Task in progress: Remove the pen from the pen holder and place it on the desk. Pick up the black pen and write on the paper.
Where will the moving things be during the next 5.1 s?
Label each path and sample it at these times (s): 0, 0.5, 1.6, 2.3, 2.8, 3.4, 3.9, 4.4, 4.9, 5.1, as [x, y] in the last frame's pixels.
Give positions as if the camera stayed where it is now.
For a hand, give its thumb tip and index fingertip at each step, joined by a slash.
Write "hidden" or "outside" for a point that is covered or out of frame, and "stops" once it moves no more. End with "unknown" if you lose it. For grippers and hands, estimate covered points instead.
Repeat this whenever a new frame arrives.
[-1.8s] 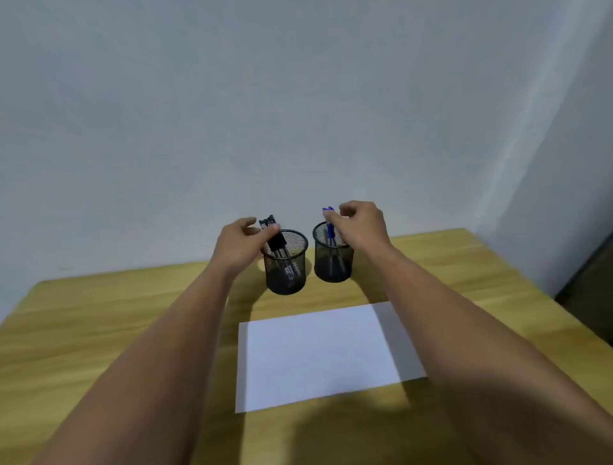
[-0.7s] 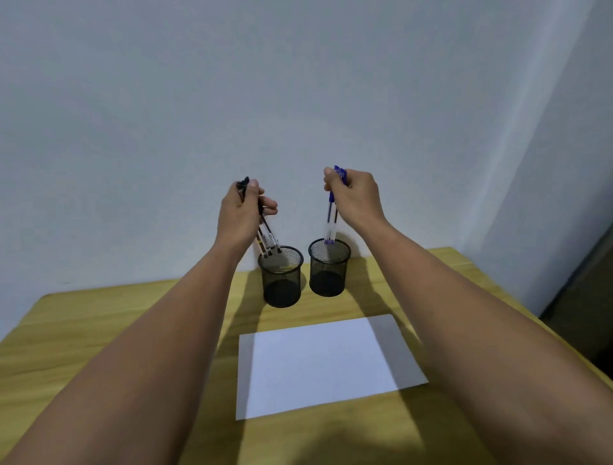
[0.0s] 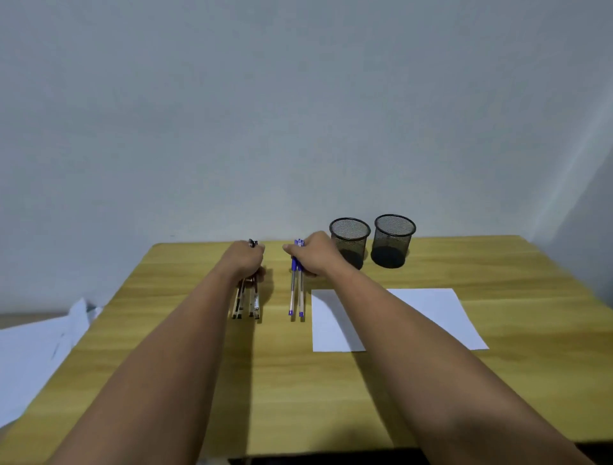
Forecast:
black gel pen: [257, 290] [256, 301] [266, 291] [368, 231] [438, 218] [391, 300] [423, 311] [392, 272] [377, 282] [378, 283]
black gel pen: [238, 290] [236, 307] [234, 301] stops
pair of blue pens: [298, 280] [278, 301] [284, 298] stops
left hand: [260, 245]/[261, 261] [252, 272]/[241, 270] [234, 275]/[230, 258] [344, 253]/[335, 269] [326, 279]/[311, 296] [319, 283]/[308, 278] [361, 332]/[339, 324] [363, 337]/[347, 305] [361, 338]/[341, 298] [361, 338]/[340, 299]
right hand: [283, 246]/[303, 257] [278, 273]/[289, 274] [257, 275]/[266, 279] [362, 224]/[357, 236] [427, 220]/[422, 227] [382, 308]/[381, 297] [412, 318]/[411, 305] [385, 262]/[371, 264] [360, 274]/[351, 281] [348, 273]/[351, 293]

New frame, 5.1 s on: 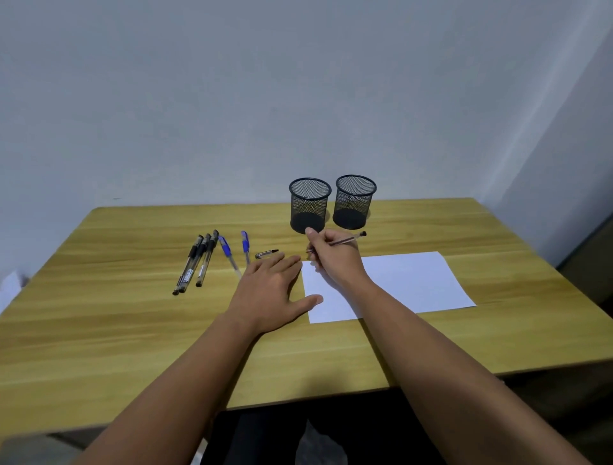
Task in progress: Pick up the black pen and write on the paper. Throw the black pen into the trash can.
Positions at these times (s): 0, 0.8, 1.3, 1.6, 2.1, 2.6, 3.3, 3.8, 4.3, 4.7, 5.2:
black gel pen: [338, 242] [327, 246] [333, 243] [330, 244] [330, 244] [329, 246] [335, 242] [333, 243] [347, 239] [348, 215] [329, 229]
left hand: [319, 295]/[300, 259] [319, 293]/[302, 257] [317, 290]/[299, 257] [312, 286]/[301, 256] [312, 287]/[301, 259] [311, 289]/[300, 259] [311, 288]/[300, 260] [311, 289]/[300, 259] [311, 290]/[300, 262] [299, 267]/[288, 242] [263, 249]/[262, 247]
right hand: [308, 232]/[311, 252] [303, 246]/[312, 261] [311, 245]/[318, 260] [307, 244]/[314, 260] [311, 245]/[318, 260] [308, 248]/[314, 262] [318, 245]/[325, 258] [317, 246]/[323, 260] [326, 243]/[333, 253] [316, 204]/[323, 219] [326, 226]/[320, 228]

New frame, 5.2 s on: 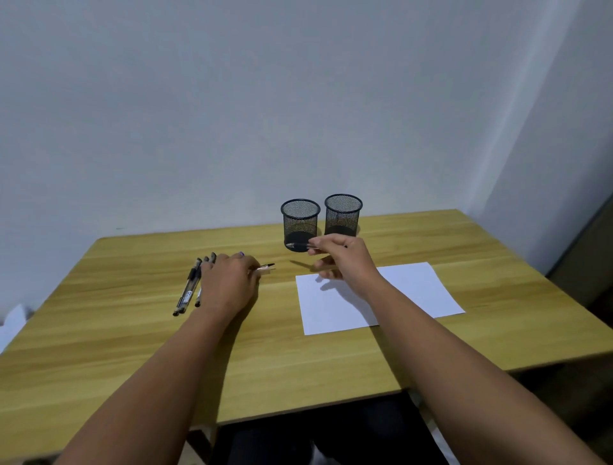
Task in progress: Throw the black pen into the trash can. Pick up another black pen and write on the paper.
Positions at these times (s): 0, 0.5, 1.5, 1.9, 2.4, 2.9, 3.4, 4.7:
black gel pen: [318, 245] [313, 253] [383, 241] [607, 270] outside hidden hidden hidden
black gel pen: [205, 280] [205, 280] [205, 280] hidden hidden hidden hidden [220, 256]
clear pen cap with black clip: [264, 268] [272, 255] [374, 223] [612, 238] outside hidden hidden hidden
left hand: [258, 268]/[256, 266] [264, 256]/[269, 253] [362, 221]/[372, 215] [569, 250]/[562, 234] outside/[578, 317] outside/[584, 310] [520, 288]/[504, 270] [195, 261]/[197, 239]
right hand: [315, 243]/[310, 245] [320, 255]/[318, 256] [385, 250]/[381, 252] [595, 277]/[588, 277] outside outside [610, 296]/[600, 304] [216, 258]/[229, 264]

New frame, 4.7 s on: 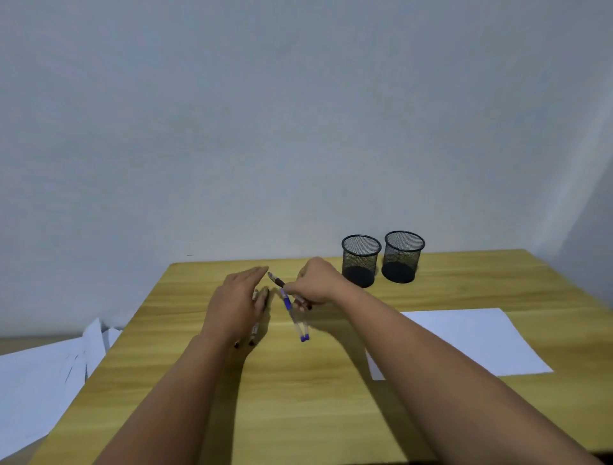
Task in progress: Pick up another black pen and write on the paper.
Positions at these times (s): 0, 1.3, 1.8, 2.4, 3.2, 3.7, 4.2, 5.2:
black gel pen: [289, 290] [495, 270] [435, 289] [411, 301] [405, 302] [406, 303] [407, 301] [413, 300]
clear pen cap with black clip: hidden [342, 302] [330, 300] [316, 298] stops
left hand: [263, 293]/[265, 271] [344, 305]/[331, 305] [380, 330]/[364, 327] [376, 337]/[363, 307] [377, 339]/[363, 307] [377, 340]/[363, 307] [379, 345]/[361, 308] [379, 346]/[361, 309]
right hand: [285, 292]/[298, 299] [461, 258]/[462, 270] [400, 276]/[402, 293] [378, 294]/[390, 313] [381, 304]/[391, 318] [379, 299]/[389, 316] [383, 300]/[391, 316] [391, 300]/[397, 315]

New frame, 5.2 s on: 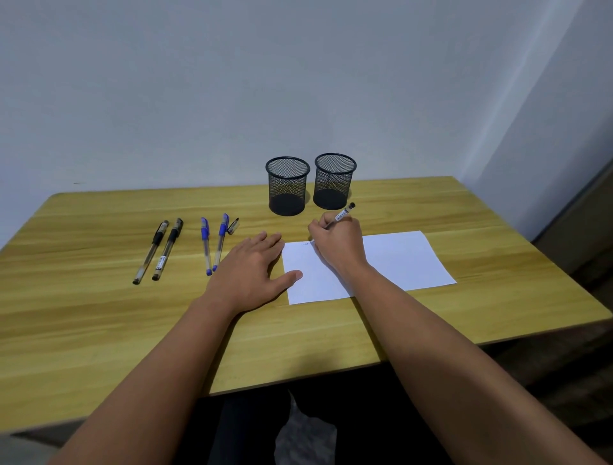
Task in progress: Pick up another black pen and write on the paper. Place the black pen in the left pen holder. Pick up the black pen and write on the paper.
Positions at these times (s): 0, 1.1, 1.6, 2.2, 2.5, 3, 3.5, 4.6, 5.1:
black gel pen: [333, 221] [363, 208] [346, 195] [322, 203] [310, 202] [311, 202] [321, 191] [279, 170] [282, 174]
clear pen cap with black clip: [233, 226] [233, 226] [232, 222] [245, 212] [260, 206] [276, 201] [299, 154] [272, 150] [273, 149]
left hand: [298, 271]/[283, 236] [298, 270]/[283, 233] [237, 222]/[231, 212] [237, 214]/[238, 212] [249, 208]/[256, 207] [265, 203]/[273, 203] [276, 150]/[279, 137] [295, 182]/[274, 160] [213, 164]/[202, 149]
right hand: [316, 225]/[321, 239] [339, 211]/[338, 217] [335, 183]/[324, 192] [313, 200]/[314, 204] [309, 199]/[307, 202] [314, 203]/[311, 205] [316, 196]/[322, 194] [280, 159]/[284, 156] [259, 143]/[252, 142]

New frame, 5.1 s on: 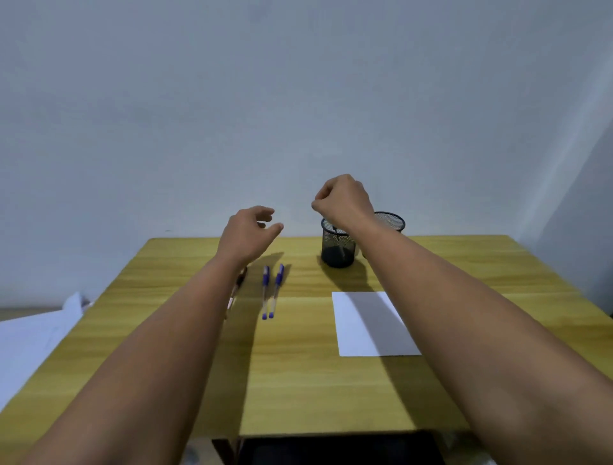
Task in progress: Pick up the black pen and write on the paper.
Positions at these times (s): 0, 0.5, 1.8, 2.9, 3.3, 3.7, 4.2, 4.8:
black gel pen: [236, 290] [234, 292] [351, 221] [415, 252] [422, 267] [407, 280] [403, 282] [401, 280]
clear pen cap with black clip: hidden hidden [324, 243] [302, 287] stops
left hand: [283, 223]/[274, 210] [227, 281]/[230, 272] [330, 241]/[323, 259] [302, 286]/[287, 286] [357, 317]/[341, 295] [357, 330]/[341, 293] [357, 332]/[336, 291] [357, 330]/[337, 290]
right hand: [321, 207]/[316, 206] [236, 275]/[249, 276] [347, 206]/[337, 223] [404, 243]/[399, 258] [399, 257]/[398, 268] [379, 271]/[391, 292] [377, 279]/[389, 297] [379, 278]/[388, 297]

